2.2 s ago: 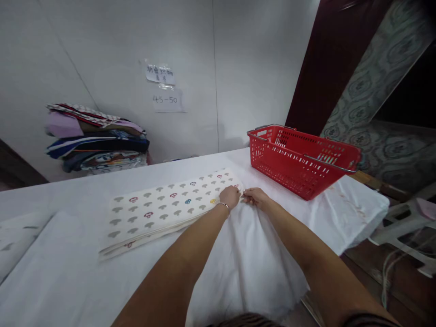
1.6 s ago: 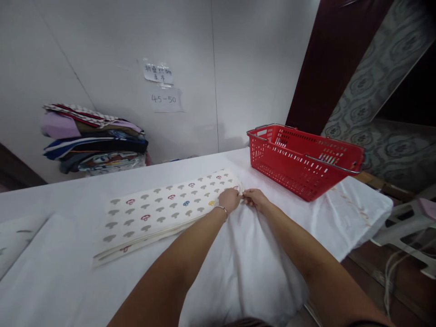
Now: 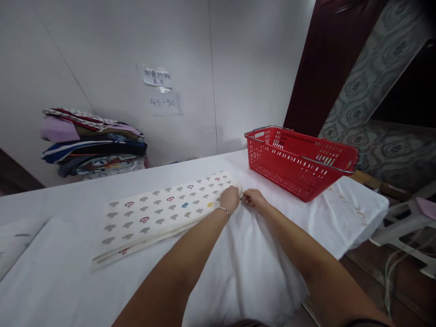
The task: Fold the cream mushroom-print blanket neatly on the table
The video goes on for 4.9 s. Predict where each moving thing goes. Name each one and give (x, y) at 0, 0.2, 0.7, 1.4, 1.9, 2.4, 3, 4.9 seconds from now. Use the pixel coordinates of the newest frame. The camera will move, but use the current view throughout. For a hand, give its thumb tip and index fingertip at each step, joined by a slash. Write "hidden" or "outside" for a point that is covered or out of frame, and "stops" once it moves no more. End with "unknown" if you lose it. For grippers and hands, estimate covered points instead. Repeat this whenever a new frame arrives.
left hand: (236, 194)/(238, 194) (238, 195)/(239, 196) (239, 194)/(240, 198) (238, 195)/(239, 197) (238, 194)/(239, 198) (236, 194)/(238, 197) (240, 195)/(239, 198) (229, 208)/(229, 208)

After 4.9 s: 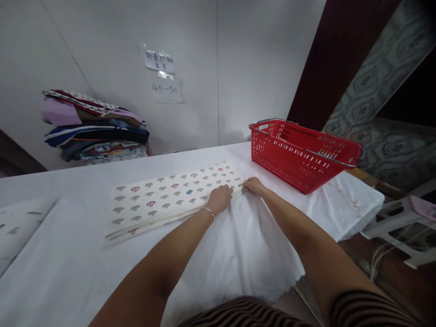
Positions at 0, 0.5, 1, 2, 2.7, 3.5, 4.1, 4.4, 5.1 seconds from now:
left hand: (231, 196)/(230, 197) (229, 197)/(231, 198) (225, 202)/(225, 203) (112, 244)/(114, 245) (102, 250)/(106, 249) (109, 239)/(107, 246) (134, 234)/(141, 229) (139, 231)/(146, 229) (135, 236)/(143, 233)
right hand: (242, 186)/(245, 188) (244, 186)/(245, 184) (233, 195)/(229, 188) (231, 195)/(230, 188) (232, 196)/(230, 188) (230, 196)/(229, 188) (203, 210)/(198, 205) (189, 215)/(187, 214) (191, 214)/(185, 213)

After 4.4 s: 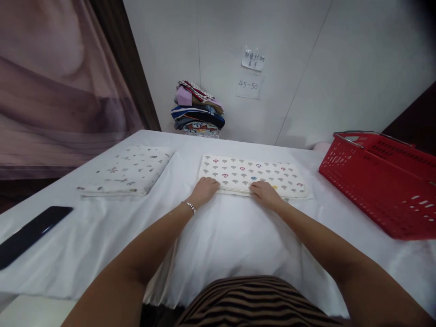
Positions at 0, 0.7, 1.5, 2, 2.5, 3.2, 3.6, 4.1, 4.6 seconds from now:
left hand: (217, 188)/(220, 189) (214, 190)/(217, 191) (211, 189)/(218, 187) (212, 190)/(218, 185) (230, 190)/(234, 188) (237, 190)/(242, 189) (237, 191)/(242, 191) (229, 186)/(227, 179) (221, 169)/(214, 163)
right hand: (252, 193)/(249, 192) (253, 193)/(247, 190) (256, 195)/(248, 190) (296, 198)/(290, 192) (286, 195)/(280, 191) (287, 196)/(280, 190) (298, 197)/(291, 190) (286, 191)/(286, 184) (266, 172)/(266, 165)

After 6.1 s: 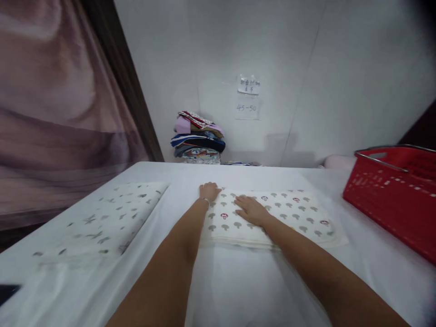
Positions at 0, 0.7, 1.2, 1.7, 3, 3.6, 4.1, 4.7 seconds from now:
cream mushroom-print blanket: (270, 214) (249, 213) (250, 211) (253, 212) (256, 215) stops
left hand: (219, 188)/(217, 188) (228, 198)/(228, 190) (227, 200)/(227, 189) (220, 209)/(217, 198) (260, 238)/(258, 240) (260, 241)/(259, 242) (260, 245)/(262, 243) (249, 244)/(256, 242)
right hand: (236, 212)/(232, 203) (274, 197)/(277, 188) (300, 201)/(302, 193) (321, 209)/(319, 202) (335, 246)/(326, 242) (336, 247)/(328, 246) (335, 243)/(325, 238) (343, 243)/(329, 234)

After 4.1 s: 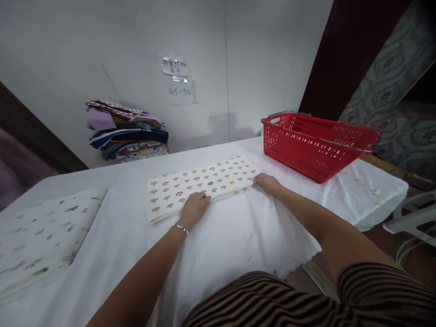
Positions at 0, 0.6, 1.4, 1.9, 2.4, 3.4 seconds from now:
left hand: (209, 201)/(211, 201) (201, 205)/(207, 202) (152, 228)/(151, 220) (155, 226)/(156, 232) (153, 226)/(153, 233) (153, 224)/(151, 226)
right hand: (256, 182)/(252, 182) (260, 180)/(254, 179) (259, 183)/(250, 179) (158, 222)/(156, 223) (157, 222)/(154, 227) (153, 213)/(153, 215)

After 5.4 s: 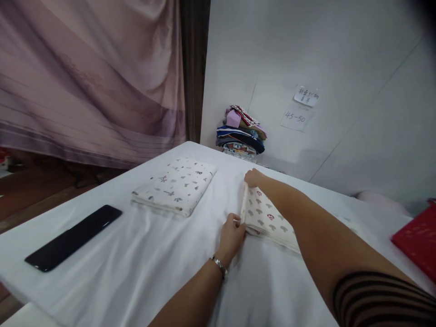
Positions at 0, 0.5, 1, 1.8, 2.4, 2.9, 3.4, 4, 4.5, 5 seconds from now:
cream mushroom-print blanket: (303, 216) (307, 224) (308, 227) (305, 224) (306, 226) (303, 222) (298, 219) (297, 224) (297, 224) (289, 218)
left hand: (243, 226)/(241, 222) (243, 226)/(240, 220) (246, 226)/(240, 217) (244, 219)/(242, 217) (251, 226)/(251, 224) (254, 220)/(247, 225) (248, 209)/(237, 200) (273, 202)/(264, 190) (282, 201)/(273, 190) (281, 201)/(271, 189)
right hand: (248, 185)/(246, 184) (251, 188)/(243, 182) (249, 214)/(244, 205) (258, 240)/(255, 224) (344, 272)/(330, 253) (360, 271)/(352, 254) (366, 258)/(364, 248) (298, 210)/(295, 200) (298, 210)/(295, 200) (322, 212)/(323, 205)

